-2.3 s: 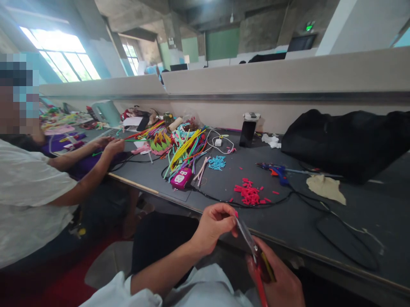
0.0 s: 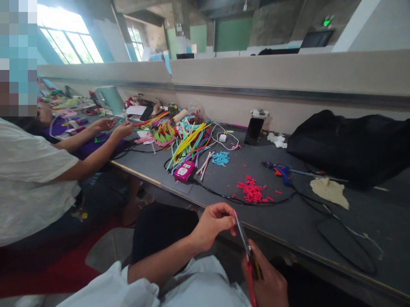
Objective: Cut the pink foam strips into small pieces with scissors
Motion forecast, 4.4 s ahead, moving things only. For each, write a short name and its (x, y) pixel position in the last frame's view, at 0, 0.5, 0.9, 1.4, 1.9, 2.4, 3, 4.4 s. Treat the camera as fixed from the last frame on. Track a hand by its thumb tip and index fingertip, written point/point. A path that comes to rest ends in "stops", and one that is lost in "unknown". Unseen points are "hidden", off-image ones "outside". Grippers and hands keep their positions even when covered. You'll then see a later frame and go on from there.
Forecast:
red-handled scissors: (248, 254) (238, 263) (240, 262) (238, 259) (236, 259) (236, 255) (240, 253) (241, 244)
small pink foam piece: (234, 214) (224, 224) (225, 222) (223, 223) (223, 224) (225, 228) (227, 225) (231, 231)
left hand: (239, 220)/(235, 220) (227, 230)/(224, 231) (229, 228)/(225, 228) (230, 231)/(225, 233) (231, 232)/(226, 234) (234, 238)/(230, 238) (230, 223)/(224, 223) (236, 227)/(234, 227)
right hand: (246, 258)/(246, 242) (236, 265)/(234, 254) (237, 263)/(234, 249) (235, 261)/(233, 247) (235, 262)/(231, 247) (236, 260)/(230, 242) (236, 256)/(236, 242) (242, 248)/(240, 226)

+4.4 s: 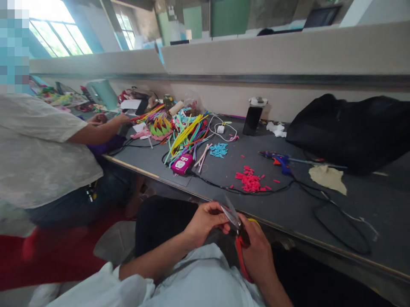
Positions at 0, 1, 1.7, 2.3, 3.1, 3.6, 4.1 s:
red-handled scissors: (238, 231) (238, 232) (247, 227) (253, 225) (243, 228) stops
small pink foam piece: (227, 219) (228, 217) (230, 212) (238, 227) (232, 202) (237, 213) (237, 214)
left hand: (233, 216)/(231, 215) (232, 216)/(229, 217) (231, 216)/(229, 206) (236, 230)/(239, 221) (232, 203)/(230, 206) (238, 209)/(236, 212) (238, 210)/(236, 214)
right hand: (240, 235)/(237, 215) (238, 236)/(236, 218) (238, 228)/(240, 215) (242, 226)/(244, 211) (236, 231)/(238, 216) (235, 232)/(235, 215) (239, 234)/(237, 218)

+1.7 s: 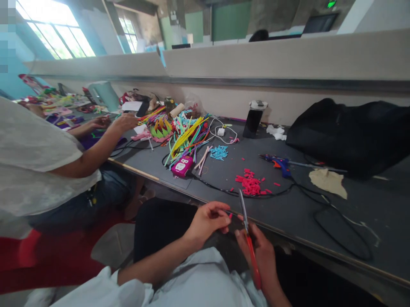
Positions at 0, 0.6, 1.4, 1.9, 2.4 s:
small pink foam piece: (230, 217) (238, 232) (232, 206) (237, 217) (237, 219)
left hand: (231, 220)/(230, 210) (236, 234)/(240, 225) (233, 207)/(230, 210) (239, 214)/(236, 216) (239, 214)/(236, 218)

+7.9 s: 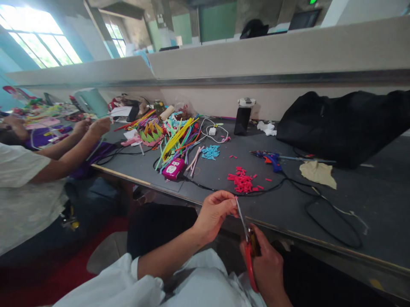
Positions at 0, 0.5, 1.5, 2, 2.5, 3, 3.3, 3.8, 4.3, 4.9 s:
red-handled scissors: (247, 237) (246, 239) (237, 246) (256, 239) (256, 237) (255, 238) (259, 238) (242, 243) stops
small pink foam piece: (236, 200) (235, 200) (220, 209) (232, 225) (237, 238) (237, 243) (232, 222) (231, 205) stops
left hand: (238, 201)/(236, 202) (237, 202)/(235, 202) (221, 207)/(216, 207) (230, 227)/(230, 207) (236, 242)/(240, 223) (238, 246)/(235, 244) (232, 225)/(230, 226) (231, 208)/(229, 210) stops
right hand: (246, 239)/(249, 225) (244, 242)/(245, 228) (236, 249)/(238, 232) (243, 237)/(249, 225) (244, 238)/(250, 225) (244, 238)/(248, 224) (245, 239)/(250, 223) (239, 245)/(241, 229) (241, 246)/(240, 230) (238, 247)/(238, 234)

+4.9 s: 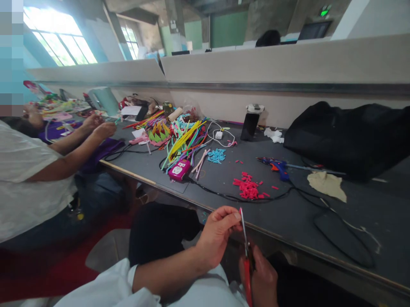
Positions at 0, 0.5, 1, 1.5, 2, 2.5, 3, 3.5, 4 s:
red-handled scissors: (247, 249) (245, 249) (244, 251) (243, 250) (244, 248) (244, 249) (256, 248) (259, 249) (250, 254)
small pink foam piece: (241, 211) (239, 212) (235, 211) (233, 212) (234, 212) (234, 212) (240, 227) (240, 248) (235, 254)
left hand: (241, 215)/(239, 218) (240, 216)/(239, 219) (236, 215)/(235, 219) (234, 213)/(233, 220) (235, 216)/(235, 218) (234, 214)/(234, 220) (236, 231)/(238, 232) (237, 252)/(244, 254) (235, 260)/(234, 260)
right hand: (243, 255)/(243, 241) (244, 253)/(243, 238) (239, 255)/(241, 244) (240, 253)/(244, 238) (242, 253)/(245, 238) (241, 254)/(243, 240) (243, 248)/(246, 235) (245, 247)/(247, 234) (242, 250)/(240, 236)

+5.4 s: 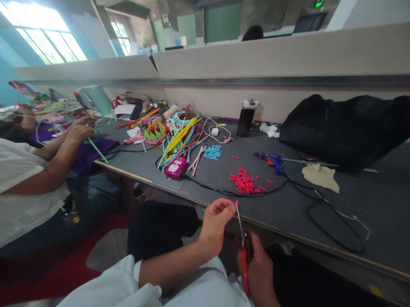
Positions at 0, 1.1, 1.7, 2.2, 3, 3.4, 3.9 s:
red-handled scissors: (243, 241) (244, 241) (244, 240) (243, 243) (231, 244) stops
small pink foam piece: (236, 204) (240, 206) (241, 205) (231, 195) (235, 157) hidden hidden
left hand: (237, 207)/(235, 209) (241, 209)/(239, 212) (242, 207)/(240, 212) (229, 196)/(230, 201) (232, 162)/(235, 162) (239, 167)/(241, 169) (238, 167)/(238, 168)
right hand: (242, 246)/(243, 230) (240, 246)/(240, 232) (240, 246)/(238, 233) (235, 244)/(235, 235) (225, 246)/(225, 237) stops

